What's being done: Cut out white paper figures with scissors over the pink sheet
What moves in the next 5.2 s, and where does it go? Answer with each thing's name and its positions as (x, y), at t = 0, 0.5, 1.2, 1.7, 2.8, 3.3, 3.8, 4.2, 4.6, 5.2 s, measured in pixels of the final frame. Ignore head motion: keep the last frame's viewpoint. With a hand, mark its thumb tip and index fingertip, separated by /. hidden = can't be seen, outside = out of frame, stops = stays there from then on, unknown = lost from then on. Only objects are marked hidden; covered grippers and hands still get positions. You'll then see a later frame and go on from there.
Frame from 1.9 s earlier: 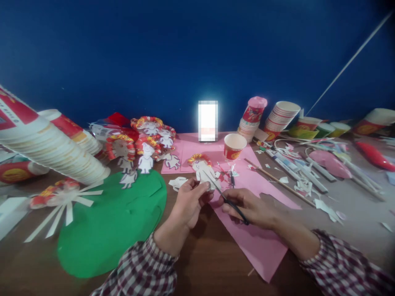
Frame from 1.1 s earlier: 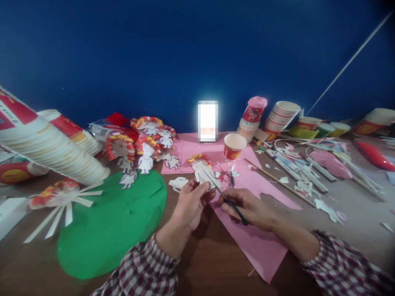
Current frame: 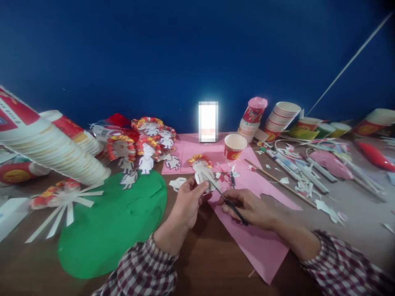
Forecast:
right hand: (222, 209)/(224, 211) (228, 203)/(226, 210) (229, 204)/(230, 211) (227, 207)/(227, 212) (227, 208)/(228, 210) (227, 208)/(229, 210) (226, 209)/(229, 211) (225, 208)/(231, 212) stops

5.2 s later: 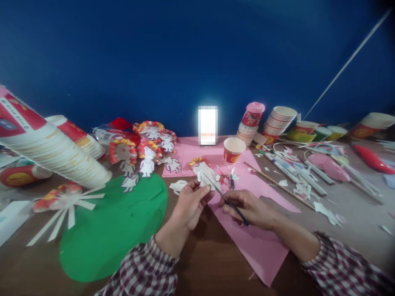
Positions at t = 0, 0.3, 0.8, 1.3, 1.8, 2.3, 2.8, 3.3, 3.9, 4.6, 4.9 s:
white paper figure: (206, 177) (205, 177) (206, 178) (205, 177) (205, 177) (206, 179) (206, 180) (206, 180) (206, 185) (207, 187) (209, 187)
left hand: (211, 186)/(205, 182) (212, 186)/(206, 181) (213, 187)/(206, 181) (213, 186)/(207, 181) (213, 186)/(207, 182) (211, 185)/(208, 182) (213, 186)/(208, 183) (212, 186)/(207, 185) (213, 185)/(210, 189) (216, 186)/(214, 187) (216, 187)/(214, 185)
right hand: (222, 210)/(228, 214) (223, 208)/(222, 210) (224, 209)/(223, 211) (222, 209)/(227, 212) (221, 208)/(224, 212) (222, 207)/(220, 209) (223, 204)/(220, 208) (224, 203)/(220, 206) (225, 204)/(219, 206) (223, 203)/(224, 208) (221, 202)/(224, 208)

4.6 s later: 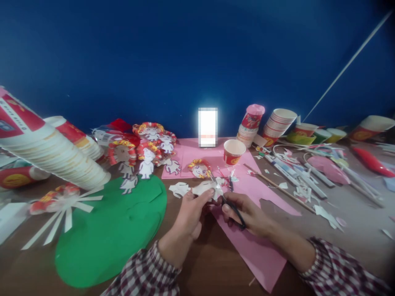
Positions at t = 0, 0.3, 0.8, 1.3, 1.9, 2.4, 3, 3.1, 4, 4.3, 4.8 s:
black-handled scissors: (225, 201) (225, 200) (224, 200) (224, 199) (238, 186) (238, 188) (239, 193) (239, 194) (241, 193) (241, 190) (240, 188)
white paper figure: (207, 190) (209, 190) (208, 191) (208, 190) (211, 193) (227, 200) (228, 205) (229, 206) (228, 203) (228, 200) (225, 195)
left hand: (216, 189)/(214, 189) (216, 190)/(214, 188) (215, 190)/(215, 187) (216, 190)/(214, 188) (215, 197)/(214, 186) (233, 202)/(231, 199) (233, 218)/(232, 201) (233, 221)/(232, 203) (234, 214)/(227, 199) (234, 208)/(227, 195) (231, 205)/(226, 194)
right hand: (223, 207)/(224, 211) (221, 206)/(224, 211) (221, 206)/(223, 210) (220, 205)/(224, 211) (232, 191)/(228, 186) (235, 202)/(228, 187) (235, 208)/(228, 190) (234, 209)/(228, 191) (235, 207)/(229, 190) (234, 202)/(229, 187) (233, 198)/(230, 186)

